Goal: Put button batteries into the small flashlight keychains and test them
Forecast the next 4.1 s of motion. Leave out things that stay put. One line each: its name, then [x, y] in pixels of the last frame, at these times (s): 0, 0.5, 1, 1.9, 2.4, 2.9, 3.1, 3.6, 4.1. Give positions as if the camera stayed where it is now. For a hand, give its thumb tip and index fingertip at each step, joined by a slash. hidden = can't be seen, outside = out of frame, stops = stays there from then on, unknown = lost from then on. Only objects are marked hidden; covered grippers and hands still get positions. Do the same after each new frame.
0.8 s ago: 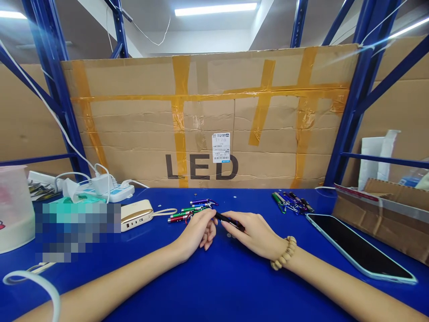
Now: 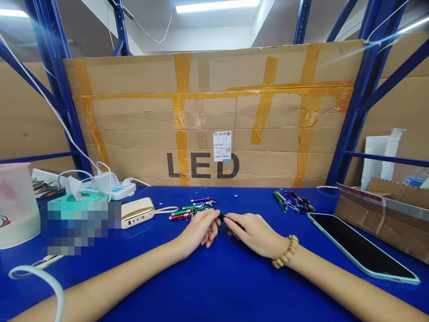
black flashlight keychain: [228, 220] [229, 219] [231, 217] [233, 220] [228, 223] [229, 229] stops
left hand: [222, 208]/[220, 223] [223, 208]/[220, 226] [225, 209]/[223, 227] [227, 212]/[221, 226] [202, 199]/[211, 207] [206, 202]/[213, 210] stops
right hand: [225, 220]/[228, 232] [225, 220]/[222, 222] [227, 212]/[226, 223] [224, 219]/[229, 229] [222, 226]/[227, 231] [219, 233]/[229, 239] [219, 234]/[229, 238] [220, 232]/[226, 234] [219, 235]/[228, 237]

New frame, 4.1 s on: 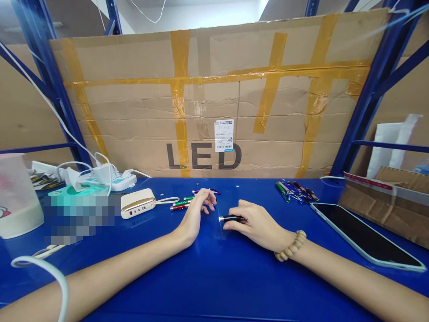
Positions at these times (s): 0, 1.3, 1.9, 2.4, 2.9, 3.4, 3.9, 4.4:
black flashlight keychain: [230, 218] [231, 222] [223, 223] [220, 209] hidden hidden hidden hidden
left hand: [207, 190]/[215, 200] [208, 191]/[214, 201] [212, 195]/[216, 201] [215, 214]/[223, 213] [218, 214]/[224, 212] [222, 219]/[228, 222] stops
right hand: [221, 224]/[230, 226] [221, 230]/[231, 229] [222, 227]/[215, 221] [234, 209]/[233, 196] [256, 194]/[272, 188] [255, 194]/[267, 189] [248, 197]/[256, 191] [248, 198]/[254, 191]

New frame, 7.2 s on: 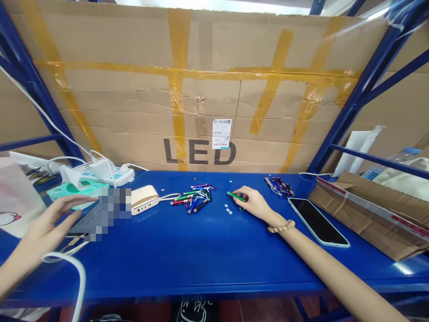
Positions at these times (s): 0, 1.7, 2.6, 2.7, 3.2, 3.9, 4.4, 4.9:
green flashlight keychain: [237, 197] [216, 183] [194, 218] [194, 218] [195, 214] stops
left hand: [84, 206]/[87, 199] [180, 300]/[185, 294] [191, 206]/[189, 220] [191, 206]/[188, 222] [193, 205]/[191, 225] [172, 195]/[180, 197] [175, 199]/[186, 200] [175, 198]/[186, 201]
right hand: [234, 196]/[231, 194] [214, 186]/[211, 184] [189, 224]/[200, 220] [189, 225]/[199, 220] [191, 218]/[195, 213] [193, 217]/[196, 217] [191, 220]/[200, 222] [192, 219]/[197, 224]

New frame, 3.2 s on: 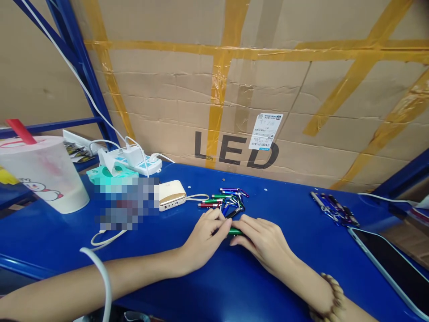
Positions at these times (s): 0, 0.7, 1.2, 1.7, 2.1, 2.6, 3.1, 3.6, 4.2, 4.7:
green flashlight keychain: [235, 233] [236, 227] [236, 231] [236, 231] [233, 233] [234, 237] [230, 237] [232, 241] [233, 235] [233, 234]
left hand: [231, 219]/[226, 243] [210, 203]/[217, 206] [213, 209]/[223, 211] [212, 206]/[222, 212] [213, 208]/[225, 214] [213, 208]/[224, 215] [214, 209]/[224, 216] [215, 210]/[225, 217] [221, 213]/[227, 222] [223, 215]/[228, 224]
right hand: [232, 239]/[232, 228] [229, 233]/[230, 231] [227, 237]/[234, 238] [229, 236]/[231, 240] [228, 242]/[231, 245] [227, 246]/[233, 245] [228, 247]/[227, 246] [225, 252]/[233, 247] [227, 244]/[229, 240] [226, 243]/[231, 240]

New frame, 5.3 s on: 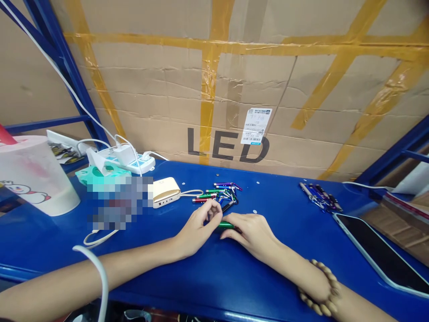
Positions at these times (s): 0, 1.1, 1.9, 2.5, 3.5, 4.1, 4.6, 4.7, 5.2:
green flashlight keychain: [227, 225] [215, 214] [220, 209] stops
silver flashlight keychain: hidden hidden hidden hidden [292, 187] [293, 188] [288, 190] [288, 190] [242, 193]
left hand: [223, 211]/[221, 217] [217, 215]/[215, 211] [226, 233]/[226, 233] [218, 223]/[215, 222] [216, 221]/[216, 221] [217, 222]/[216, 222] [216, 222]/[217, 223] [216, 221]/[217, 222] [229, 232]/[222, 227]
right hand: [220, 233]/[222, 228] [230, 217]/[227, 210] [304, 175]/[314, 170] [296, 186]/[303, 184] [288, 194]/[292, 189] [290, 192]/[295, 193] [296, 196]/[294, 193] [292, 196]/[292, 195] [248, 198]/[246, 194]

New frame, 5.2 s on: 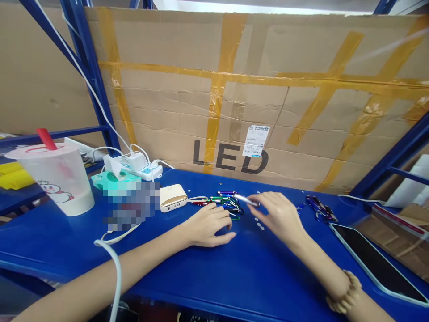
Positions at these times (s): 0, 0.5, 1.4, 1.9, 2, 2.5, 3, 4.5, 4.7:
silver flashlight keychain: [245, 199] [231, 216] [232, 229] [231, 231] [231, 229] [232, 229] [234, 232] stops
left hand: [234, 234]/[228, 231] [233, 219]/[223, 225] [229, 230]/[227, 230] [224, 233]/[221, 235] [224, 231]/[222, 234] [228, 231]/[229, 228] [220, 212]/[233, 208] [223, 218]/[233, 215] [222, 219]/[232, 214]
right hand: [251, 204]/[249, 201] [239, 221]/[238, 217] [231, 234]/[232, 235] [229, 235]/[226, 229] [230, 229]/[225, 227] [233, 224]/[229, 241] [227, 235]/[225, 239] [229, 233]/[231, 237] [228, 236]/[226, 231]

